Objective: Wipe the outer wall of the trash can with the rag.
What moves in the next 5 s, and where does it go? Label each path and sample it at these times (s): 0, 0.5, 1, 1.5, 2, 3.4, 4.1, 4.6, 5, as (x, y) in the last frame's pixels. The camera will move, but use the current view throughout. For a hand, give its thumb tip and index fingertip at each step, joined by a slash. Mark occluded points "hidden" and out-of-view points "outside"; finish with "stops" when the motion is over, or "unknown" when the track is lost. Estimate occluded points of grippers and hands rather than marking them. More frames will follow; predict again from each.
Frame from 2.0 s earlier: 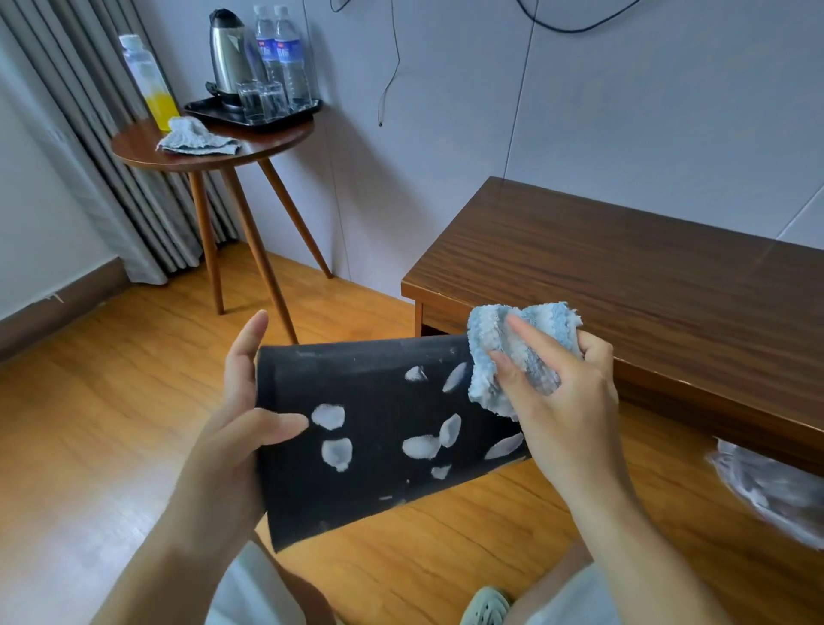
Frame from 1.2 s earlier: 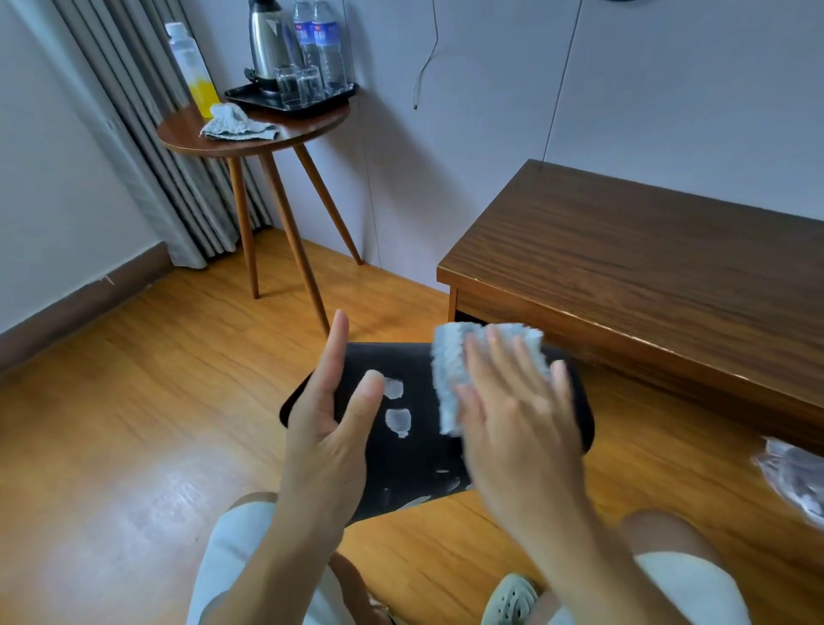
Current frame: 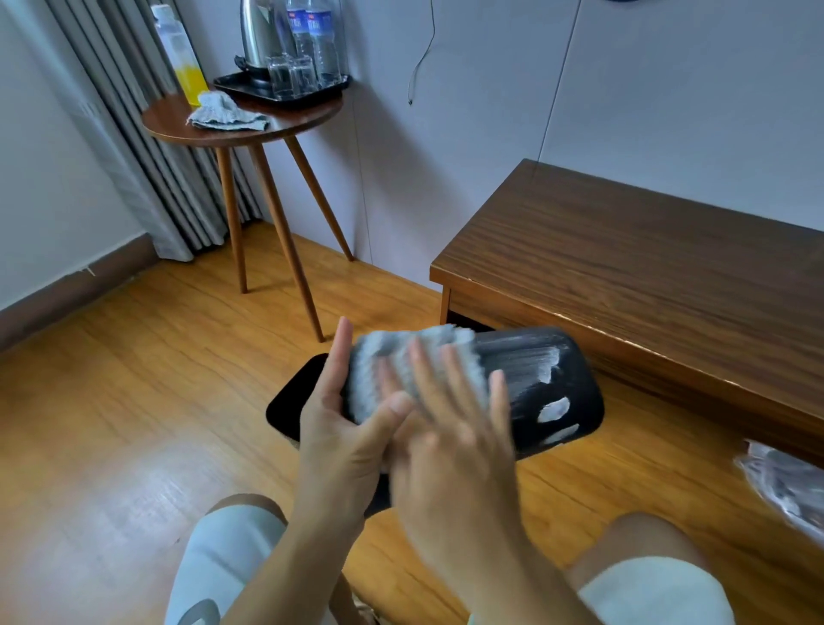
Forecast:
black trash can: (461, 406) (449, 401) (444, 400) (444, 402) (430, 407) (425, 394) (424, 398) (432, 446) (435, 456)
blue and white striped rag: (412, 383) (467, 370) (487, 368) (430, 373) (492, 360) (513, 356) (540, 348) (534, 354) (521, 354)
left hand: (421, 407)/(350, 317) (416, 399)/(338, 310) (342, 356)/(331, 304) (342, 365)/(331, 311) (317, 355)/(296, 303) (308, 349)/(280, 297) (297, 353)/(270, 301) (319, 351)/(377, 372) (348, 394)/(384, 385)
right hand: (394, 409)/(391, 351) (443, 386)/(442, 332) (464, 386)/(468, 334) (407, 390)/(410, 333) (463, 372)/(468, 322) (493, 377)/(493, 330) (515, 370)/(522, 311) (524, 345)/(545, 309) (530, 346)/(517, 297)

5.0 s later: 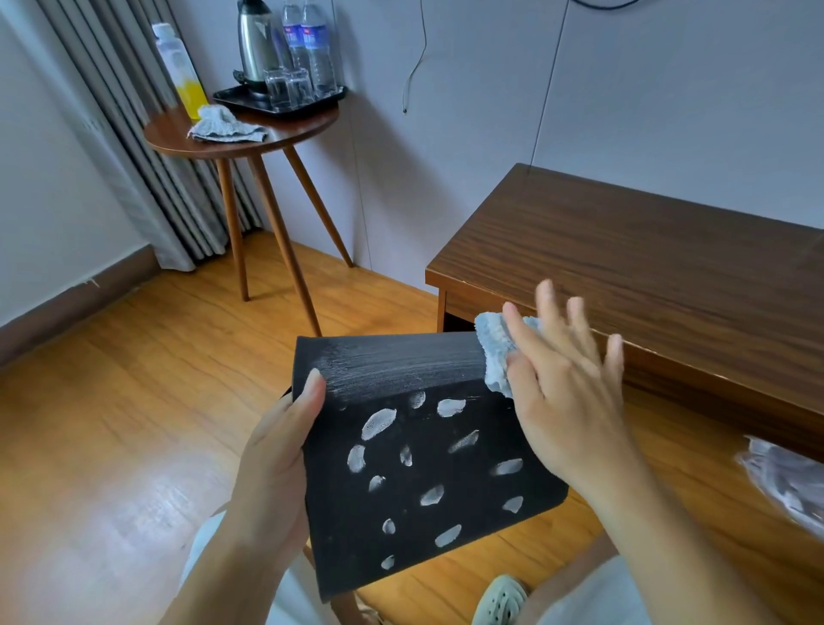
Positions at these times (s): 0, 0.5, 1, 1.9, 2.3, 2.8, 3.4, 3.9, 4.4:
black trash can: (425, 448) (456, 434) (461, 429) (416, 439) (458, 433) (463, 435) (455, 413) (435, 413) (432, 399)
blue and white striped rag: (509, 350) (410, 392) (406, 404) (471, 353) (413, 396) (414, 404) (408, 396) (400, 409) (401, 412)
left hand: (338, 387)/(376, 382) (315, 370)/(377, 371) (339, 359)/(393, 361) (375, 385)/(319, 291) (348, 341)/(329, 300) (346, 346)/(333, 311) (329, 362)/(314, 323) (305, 357)/(291, 322) (301, 356)/(286, 322)
right hand: (516, 342)/(504, 296) (400, 422)/(388, 358) (386, 443)/(369, 380) (453, 366)/(498, 293) (368, 445)/(349, 367) (375, 449)/(366, 369) (389, 428)/(381, 356) (380, 447)/(372, 371) (385, 449)/(372, 377)

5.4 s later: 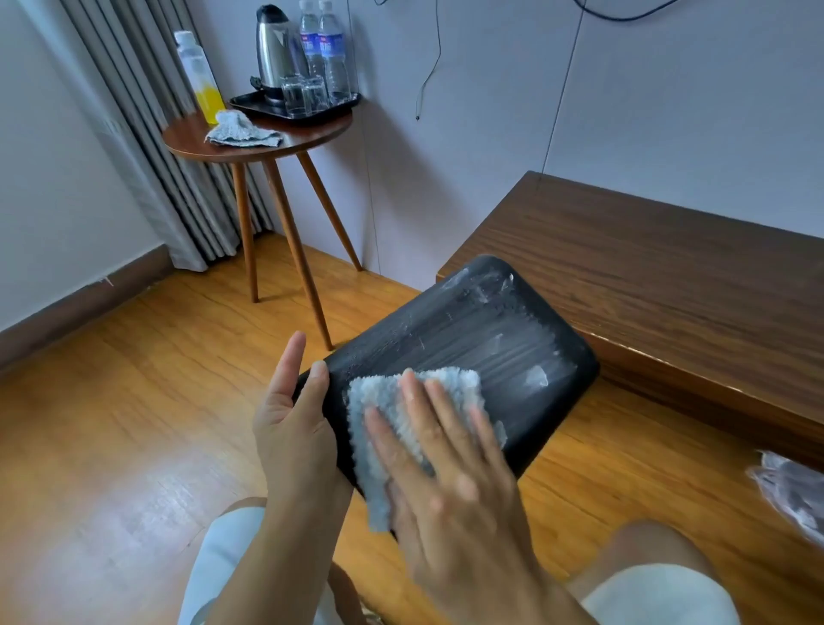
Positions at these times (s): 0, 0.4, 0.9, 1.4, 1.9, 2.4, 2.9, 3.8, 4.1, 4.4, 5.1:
black trash can: (451, 399) (446, 399) (448, 412) (445, 404) (459, 408) (452, 420) (440, 394) (430, 391) (432, 416) (438, 406) (424, 440)
blue and white striped rag: (413, 432) (397, 396) (431, 391) (443, 389) (421, 392) (434, 390) (454, 378) (481, 371) (488, 381) (521, 358) (510, 342)
left hand: (324, 359)/(303, 326) (332, 363)/(302, 327) (326, 370)/(304, 333) (326, 365)/(300, 326) (338, 364)/(307, 324) (330, 369)/(301, 327) (311, 345)/(283, 308) (291, 357)/(273, 322) (288, 359)/(273, 324) (354, 354)/(370, 339) (434, 507)/(305, 347)
right hand: (393, 475)/(380, 403) (368, 440)/(359, 366) (405, 426)/(395, 356) (414, 419)/(408, 349) (393, 426)/(379, 353) (402, 416)/(396, 346) (425, 410)/(422, 341) (461, 400)/(485, 305) (486, 417)/(530, 316) (508, 375)/(555, 318) (513, 340)/(546, 315)

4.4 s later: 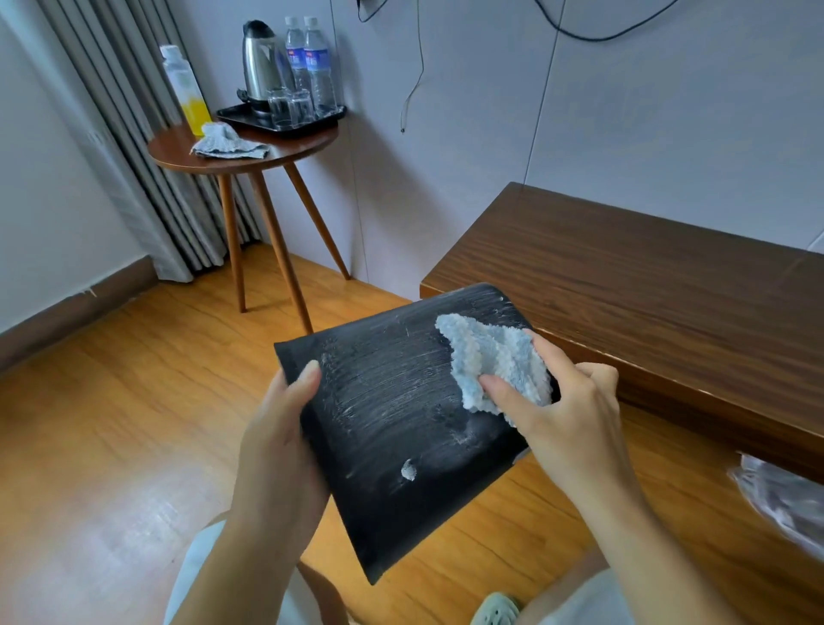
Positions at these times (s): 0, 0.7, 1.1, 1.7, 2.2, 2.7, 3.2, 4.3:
black trash can: (415, 415) (399, 448) (402, 433) (419, 450) (446, 449) (449, 429) (439, 407) (402, 399)
blue and white striped rag: (496, 367) (486, 351) (487, 345) (485, 350) (382, 397) (392, 412) (388, 411) (501, 333)
left hand: (331, 366)/(348, 350) (405, 513)/(280, 360) (364, 457)/(322, 378) (376, 464)/(315, 357) (392, 436)/(361, 358) (369, 414)/(343, 347) (354, 388)/(322, 340) (318, 362)/(267, 320)
right hand: (483, 383)/(528, 327) (487, 350)/(520, 325) (488, 346)/(527, 321) (495, 352)/(518, 327) (391, 413)/(363, 362) (400, 460)/(382, 397) (408, 448)/(390, 393) (505, 343)/(505, 306)

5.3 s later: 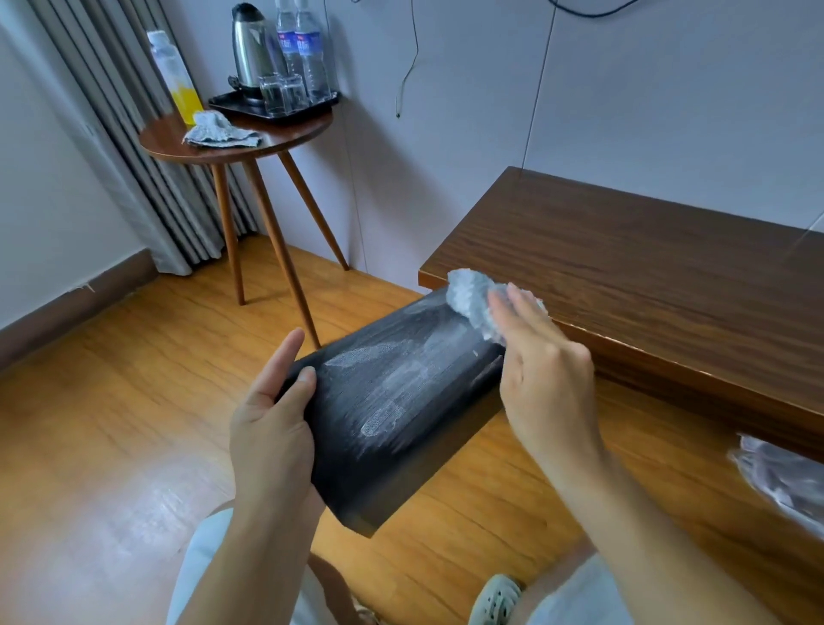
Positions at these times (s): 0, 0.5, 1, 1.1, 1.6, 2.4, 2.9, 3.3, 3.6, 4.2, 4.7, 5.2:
black trash can: (406, 397) (405, 400) (401, 393) (406, 395) (402, 419) (409, 421) (418, 416) (419, 429) (408, 428) (430, 439) (425, 437) (423, 423)
blue and white striped rag: (489, 305) (490, 309) (480, 313) (464, 321) (426, 347) (411, 373) (421, 375) (441, 382) (426, 393) (426, 423) (441, 406) (486, 364)
left hand: (311, 365)/(301, 323) (311, 371)/(298, 328) (302, 364)/(281, 319) (309, 365)/(289, 319) (356, 371)/(372, 366) (392, 383)/(396, 382) (400, 385)/(411, 387) (391, 390)/(390, 399) (371, 405)/(377, 406) (361, 434)/(363, 434) (329, 381)/(349, 415) (334, 380)/(339, 337)
right hand: (516, 332)/(501, 294) (511, 336)/(499, 303) (497, 342)/(487, 307) (477, 355)/(463, 321) (449, 337)/(431, 300) (434, 375)/(423, 330) (411, 390)/(420, 345) (532, 309)/(509, 297) (446, 363)/(455, 336) (420, 387)/(444, 343) (454, 383)/(441, 403) (462, 387)/(466, 358)

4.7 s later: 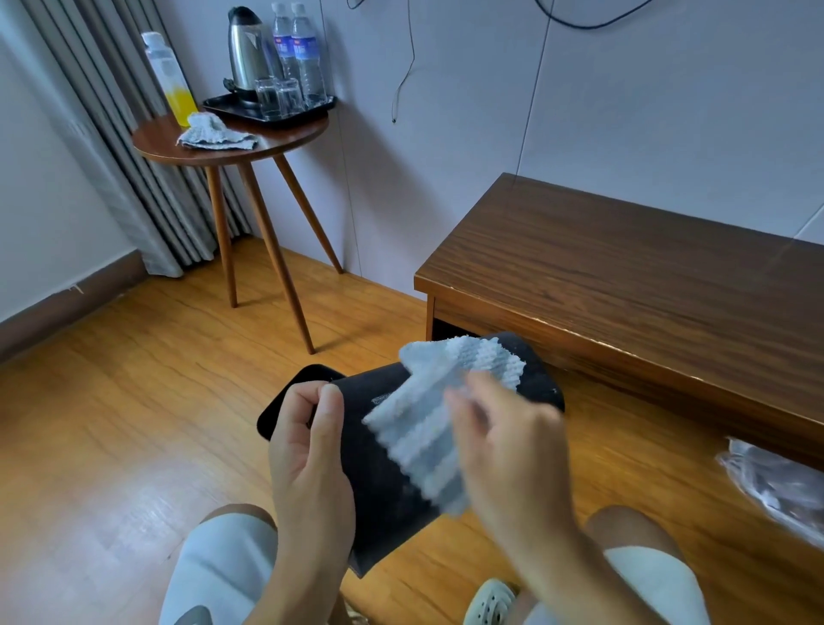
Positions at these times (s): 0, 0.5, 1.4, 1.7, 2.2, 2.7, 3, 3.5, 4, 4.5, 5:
black trash can: (425, 441) (423, 426) (429, 401) (405, 415) (412, 421) (403, 407) (420, 401) (417, 408) (423, 426) (434, 460) (442, 458)
blue and white striped rag: (440, 410) (484, 368) (416, 375) (476, 340) (494, 352) (504, 343) (418, 407) (541, 354) (529, 356) (491, 346) (508, 344)
left hand: (328, 385)/(349, 419) (333, 383)/(339, 340) (331, 363)/(340, 323) (320, 379)/(327, 333) (324, 376)/(326, 324) (308, 369)/(303, 318) (315, 366)/(313, 319) (320, 327)/(373, 330) (380, 374)/(293, 293) (336, 344)/(336, 300) (344, 356)/(344, 305)
right hand: (454, 386)/(440, 407) (461, 391)/(465, 361) (392, 391)/(390, 325) (481, 320)/(482, 280) (507, 320)/(500, 295) (499, 345)/(498, 297) (399, 446)/(386, 379) (544, 327)/(554, 300) (536, 319)/(537, 304) (509, 317)/(484, 329) (540, 312)/(510, 341)

